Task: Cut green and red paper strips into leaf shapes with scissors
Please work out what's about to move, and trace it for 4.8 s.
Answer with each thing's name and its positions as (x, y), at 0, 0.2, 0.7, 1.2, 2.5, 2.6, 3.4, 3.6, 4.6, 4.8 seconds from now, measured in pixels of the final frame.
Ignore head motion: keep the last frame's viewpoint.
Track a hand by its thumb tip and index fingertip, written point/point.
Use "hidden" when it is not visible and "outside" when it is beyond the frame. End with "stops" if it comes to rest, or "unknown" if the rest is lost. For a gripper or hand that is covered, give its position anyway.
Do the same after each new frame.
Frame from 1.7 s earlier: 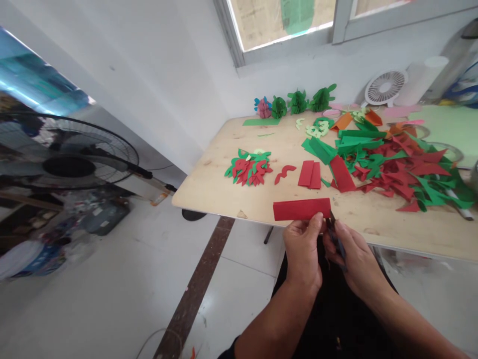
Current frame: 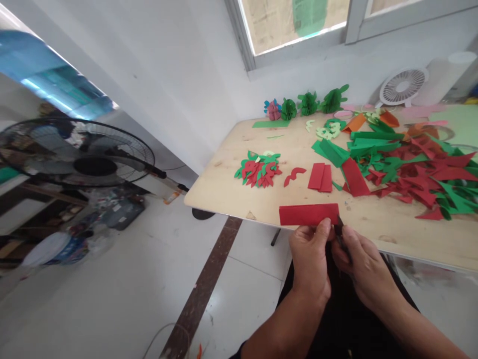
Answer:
small dark scissors: (340, 237) (341, 237) (337, 238) (336, 236) (334, 227) stops
left hand: (331, 218)/(332, 230) (332, 219)/(332, 230) (329, 220)/(328, 234) (329, 217)/(329, 232) (326, 211)/(328, 224) (328, 212)/(329, 225) (329, 213)/(331, 222) (326, 212)/(330, 222) (329, 214)/(330, 213) (331, 215)/(331, 213)
right hand: (341, 225)/(345, 256) (342, 225)/(345, 256) (338, 228)/(336, 251) (336, 227)/(331, 245) (334, 221)/(330, 241) (334, 221)/(331, 241) (334, 220)/(330, 242) (332, 221)/(329, 242) (334, 221)/(331, 242) (335, 221)/(334, 242)

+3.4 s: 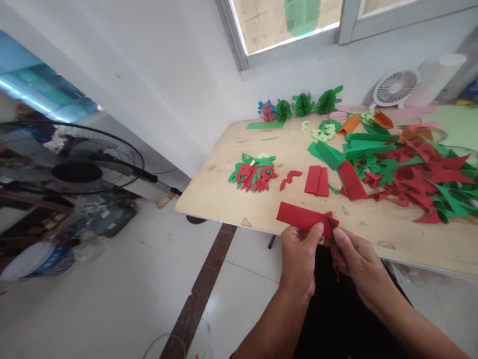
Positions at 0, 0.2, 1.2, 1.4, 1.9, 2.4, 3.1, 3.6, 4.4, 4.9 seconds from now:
folded red paper strip: (306, 218) (306, 217) (310, 213) (311, 213) (313, 213) (314, 211) (318, 210) (318, 210) (321, 212) (321, 213)
left hand: (328, 221)/(330, 231) (325, 220)/(329, 231) (328, 223)/(329, 220) (330, 223)/(330, 221) (329, 220)/(330, 224) (329, 220)/(331, 221) (331, 220)/(332, 219) (330, 221)/(333, 223) (326, 222)/(326, 226) (326, 222)/(327, 226)

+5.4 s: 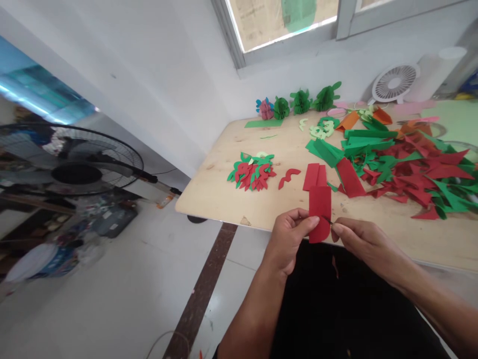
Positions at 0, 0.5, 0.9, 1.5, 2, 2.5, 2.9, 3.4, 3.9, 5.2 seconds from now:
folded red paper strip: (320, 212) (324, 216) (326, 219) (327, 222) (328, 221) (327, 220) (328, 220) (328, 224) (327, 228) (326, 228)
small dark scissors: (331, 223) hidden hidden hidden (344, 251) (342, 249) (343, 248) hidden hidden (333, 225)
left hand: (323, 217)/(319, 222) (325, 220)/(319, 227) (332, 223)/(329, 234) (333, 221)/(331, 222) (332, 221)/(330, 226) (331, 220)/(330, 220) (332, 219)/(331, 220) (330, 219)/(328, 221) (328, 221)/(329, 218) (332, 218)/(336, 212)

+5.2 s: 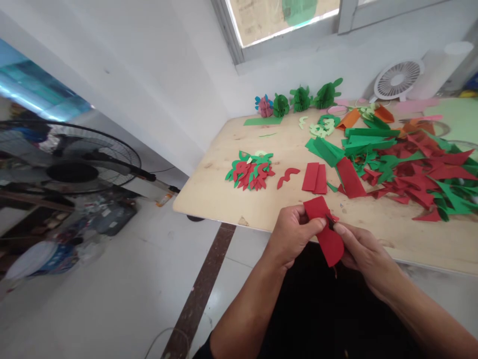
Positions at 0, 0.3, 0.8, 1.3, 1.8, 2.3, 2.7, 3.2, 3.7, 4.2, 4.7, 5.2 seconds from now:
folded red paper strip: (326, 231) (325, 233) (324, 231) (325, 234) (324, 235) (326, 237) (326, 239) (326, 240) (325, 243) (324, 246) (321, 232) (318, 224)
small dark scissors: (332, 227) (332, 227) (332, 231) (332, 230) (332, 231) (333, 232) (333, 234) hidden hidden hidden (349, 220) (344, 224)
left hand: (331, 221)/(335, 215) (331, 222)/(334, 216) (325, 217)/(327, 221) (330, 221)/(328, 226) (329, 219)/(325, 225) (330, 221)/(326, 226) (329, 219)/(324, 228) (330, 220)/(325, 229) (331, 222)/(326, 229) (332, 224)/(329, 231) (323, 212)/(318, 218) (312, 204)/(314, 211)
right hand: (331, 224)/(336, 247) (331, 225)/(328, 244) (331, 226)/(338, 251) (331, 225)/(338, 249) (331, 225)/(340, 250) (331, 224)/(338, 246) (331, 225)/(336, 246) (330, 224)/(334, 244) (331, 223)/(336, 246) (331, 221)/(337, 244) (346, 210)/(339, 226) (330, 226)/(331, 235)

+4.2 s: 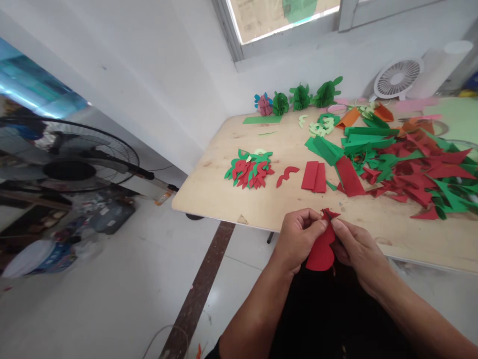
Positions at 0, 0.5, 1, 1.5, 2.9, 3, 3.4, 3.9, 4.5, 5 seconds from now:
folded red paper strip: (323, 244) (320, 230) (317, 223) (317, 225) (325, 217) (324, 217) (322, 220) (315, 217) (316, 220) (300, 210)
small dark scissors: hidden (347, 218) (343, 222) (343, 225) (348, 224) (347, 222) (347, 220) (345, 217) (344, 211) (338, 242)
left hand: (331, 222)/(328, 229) (322, 210)/(317, 216) (312, 203)/(313, 209) (309, 204)/(313, 208) (317, 234)/(315, 227) (321, 239)/(320, 231) (310, 222)/(305, 213) (316, 222)/(310, 214) (320, 223)/(316, 230) (306, 214)/(305, 215)
right hand: (330, 219)/(336, 242) (345, 208)/(338, 224) (328, 224)/(329, 233) (326, 227)/(334, 243) (333, 224)/(334, 237) (332, 224)/(334, 237) (331, 224)/(332, 232) (327, 219)/(327, 224) (324, 218)/(329, 223) (333, 228)/(326, 242)

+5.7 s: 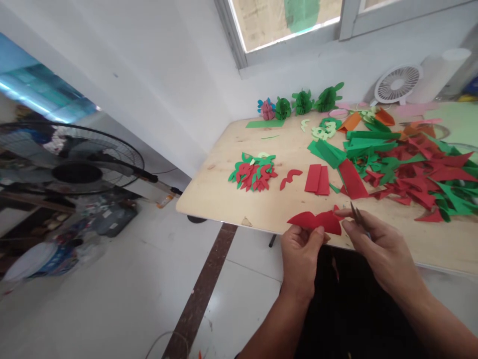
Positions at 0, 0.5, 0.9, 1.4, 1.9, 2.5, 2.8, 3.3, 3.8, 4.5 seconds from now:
folded red paper strip: (316, 221) (312, 218) (306, 213) (312, 215) stops
small dark scissors: (360, 220) (358, 212) (343, 247) (342, 248) (343, 246) (340, 243) (339, 243) (337, 242) (336, 242) (333, 238)
left hand: (324, 226)/(324, 231) (320, 222)/(320, 229) (315, 217)/(313, 220) (322, 219)/(323, 227) (324, 218)/(324, 228) (322, 216)/(323, 228) (322, 215)/(323, 228) (321, 216)/(322, 229) (320, 217)/(323, 230) (324, 221)/(324, 229)
right hand: (343, 223)/(338, 218) (345, 216)/(337, 211) (340, 238)/(331, 252) (339, 232)/(332, 249) (338, 228)/(342, 255) (337, 227)/(340, 254) (337, 228)/(341, 255) (336, 229)/(342, 258) (335, 229)/(339, 255) (332, 229)/(328, 250)

